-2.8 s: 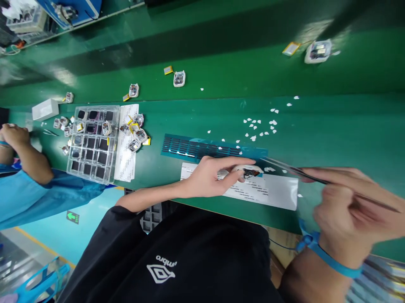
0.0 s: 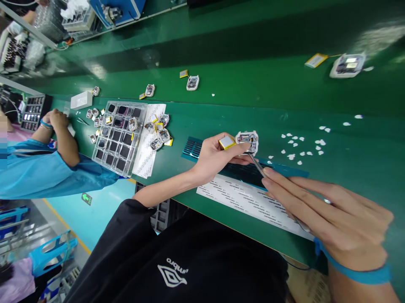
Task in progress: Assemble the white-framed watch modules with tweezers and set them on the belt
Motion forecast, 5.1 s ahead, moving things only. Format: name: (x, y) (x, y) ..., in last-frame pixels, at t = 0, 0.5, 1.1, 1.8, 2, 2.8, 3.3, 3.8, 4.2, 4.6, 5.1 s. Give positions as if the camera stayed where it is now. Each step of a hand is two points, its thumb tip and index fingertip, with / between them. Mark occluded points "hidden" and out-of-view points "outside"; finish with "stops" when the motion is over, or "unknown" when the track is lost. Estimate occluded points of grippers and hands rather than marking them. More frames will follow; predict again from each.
metal tweezers: (275, 189) (279, 188) (326, 196) (320, 194) (316, 194) (361, 198) (341, 200) (350, 189) (313, 207) (311, 196) (295, 208)
white-framed watch module with yellow battery: (247, 142) (252, 144) (259, 150) (259, 147) (263, 149) (206, 84) (199, 85) stops
white-framed watch module with yellow battery: (192, 82) (192, 82) (192, 82) (192, 82) (192, 82) (192, 82) (183, 81) (292, 165) (276, 171) (267, 170) (265, 177)
left hand: (255, 142)/(238, 148) (258, 143)/(250, 134) (262, 150)/(260, 138) (261, 149)/(261, 137) (261, 149)/(263, 138) (197, 84)/(196, 82) (179, 87)/(176, 89) (281, 154)/(285, 151) (274, 171)/(286, 162) (264, 168)/(278, 165) (268, 175)/(272, 178)
right hand: (271, 185)/(267, 175) (277, 185)/(276, 177) (298, 181)/(302, 178) (297, 182)/(299, 178) (298, 185)/(300, 180) (306, 177)/(349, 188) (306, 177)/(344, 187) (326, 171)/(312, 168) (285, 172)/(280, 166) (281, 175)/(271, 170) (282, 170)/(278, 157)

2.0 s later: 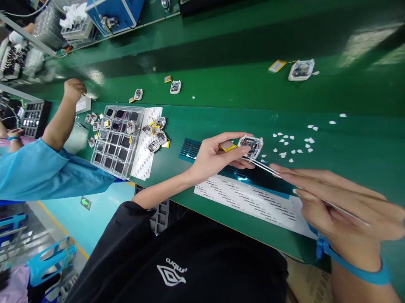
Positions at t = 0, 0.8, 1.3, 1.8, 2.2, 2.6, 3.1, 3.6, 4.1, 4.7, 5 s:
metal tweezers: (304, 189) (343, 191) (325, 194) (336, 183) (303, 202) (300, 192) (286, 203) (287, 198) (282, 198) (273, 193) (306, 187)
white-framed watch module with yellow battery: (251, 147) (197, 90) (166, 91) stops
white-framed watch module with yellow battery: (176, 87) (176, 87) (176, 85) (277, 163) (265, 168) (257, 167) (256, 174) (255, 171) (255, 173) (252, 170) (260, 176)
left hand: (252, 148)/(254, 138) (192, 88)/(190, 86) (175, 91)/(172, 93) (271, 153)/(276, 149) (266, 169)/(278, 160) (257, 167)/(270, 164) (260, 173)/(264, 175) (254, 169)/(258, 164) (254, 171)/(257, 165) (255, 171)/(260, 165) (264, 181)/(266, 172)
right hand: (288, 181)/(287, 175) (296, 174)/(328, 181) (295, 174)/(323, 180) (313, 167)/(300, 165) (277, 170)/(271, 164) (273, 173)/(262, 168) (274, 168)/(268, 155) (274, 170)/(270, 157) (274, 171)/(261, 160) (274, 174)/(259, 164) (267, 173)/(267, 177)

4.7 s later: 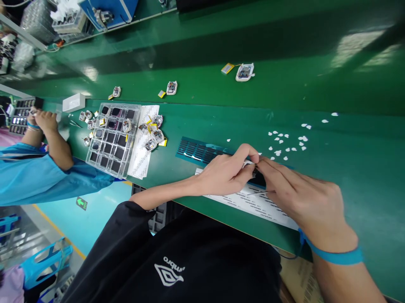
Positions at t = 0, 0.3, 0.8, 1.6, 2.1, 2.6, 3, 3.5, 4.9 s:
metal tweezers: (269, 190) (300, 184) (326, 190) (324, 200) (308, 178) (341, 216) (368, 247) (381, 244) (343, 206)
white-framed watch module with yellow battery: (249, 168) (256, 174) (265, 177) (258, 175) (260, 176) (271, 211) (272, 207) (274, 207) (272, 190)
left hand: (251, 169)/(256, 163) (260, 179)/(262, 170) (266, 176)/(271, 166) (262, 172)/(260, 164) (264, 177)/(266, 164) (271, 210)/(278, 208) (263, 205)/(274, 205) (265, 206)/(276, 206) (266, 188)/(285, 184)
right hand: (270, 172)/(255, 162) (263, 171)/(263, 175) (278, 171)/(273, 173) (280, 174)/(267, 165) (262, 170)/(258, 173) unknown

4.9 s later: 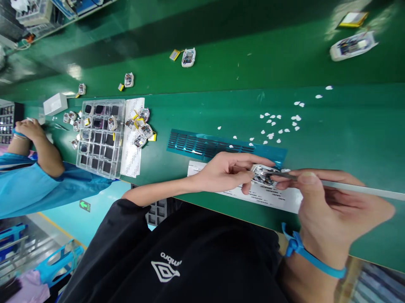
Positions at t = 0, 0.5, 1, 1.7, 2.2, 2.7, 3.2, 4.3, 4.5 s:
metal tweezers: (335, 184) (337, 185) (341, 188) (333, 189) (318, 179) (364, 175) (308, 156) (266, 174) (268, 176)
white-framed watch module with yellow battery: (264, 175) (265, 176) (265, 177) (269, 167) (258, 178) (256, 177) (213, 111) (224, 131) (225, 132)
left hand: (258, 174)/(277, 167) (257, 176)/(278, 168) (265, 178)/(275, 169) (262, 162)/(262, 161) (243, 169)/(254, 171) (244, 168)/(253, 170) (212, 109)/(217, 113) (234, 131)/(227, 130) (235, 134)/(227, 133)
right hand: (291, 169)/(288, 177) (293, 168)/(289, 176) (290, 171)/(285, 178) (297, 177)/(285, 172) (285, 173)/(277, 166) (318, 161)/(312, 145) (278, 142)/(273, 131) (258, 162)/(242, 152) (259, 162)/(243, 151)

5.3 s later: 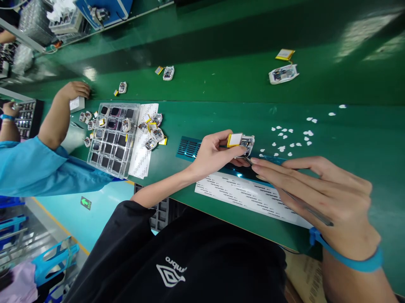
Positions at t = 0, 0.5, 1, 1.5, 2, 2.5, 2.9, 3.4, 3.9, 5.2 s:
metal tweezers: (288, 190) (309, 193) (309, 185) (310, 187) (318, 193) (314, 195) (303, 177) (320, 172) (306, 179) (303, 170)
white-framed watch module with yellow battery: (246, 145) (251, 142) (253, 138) (198, 75) stops
white-framed watch module with yellow battery: (168, 73) (168, 73) (168, 73) (168, 73) (155, 74) (165, 67) hidden hidden (268, 158) (256, 171)
left hand: (265, 146)/(237, 149) (264, 142)/(245, 139) (259, 143)/(246, 137) (204, 115)/(205, 103) (162, 77)/(157, 73) (170, 64)/(168, 68) (227, 94)/(223, 105) (277, 167)/(262, 168) (266, 162)/(269, 159) (260, 169)/(269, 164)
right hand: (271, 177)/(264, 164) (275, 173)/(273, 161) (277, 169)/(278, 157) (282, 167)/(294, 161) (285, 165)/(305, 170) (282, 166)/(294, 166) (283, 166)/(284, 155) (299, 163)/(281, 156) (272, 161)/(277, 162) (273, 160)/(274, 161)

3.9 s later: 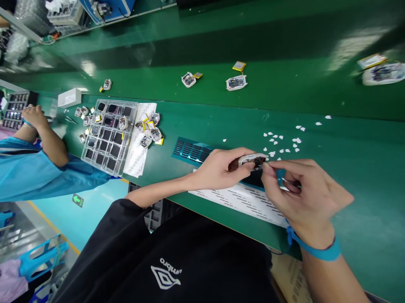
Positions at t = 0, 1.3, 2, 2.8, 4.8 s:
metal tweezers: (291, 183) (289, 174) hidden hidden hidden
white-framed watch module with yellow battery: (253, 162) (242, 173) (241, 173) (238, 171) (269, 218)
left hand: (256, 165)/(259, 163) (250, 172)/(259, 167) (248, 169)/(250, 162) (252, 167)/(242, 166) (253, 210)/(261, 216)
right hand: (262, 164)/(266, 165) (263, 163)/(263, 165) (264, 162)/(253, 152) (265, 172)/(257, 159) unknown

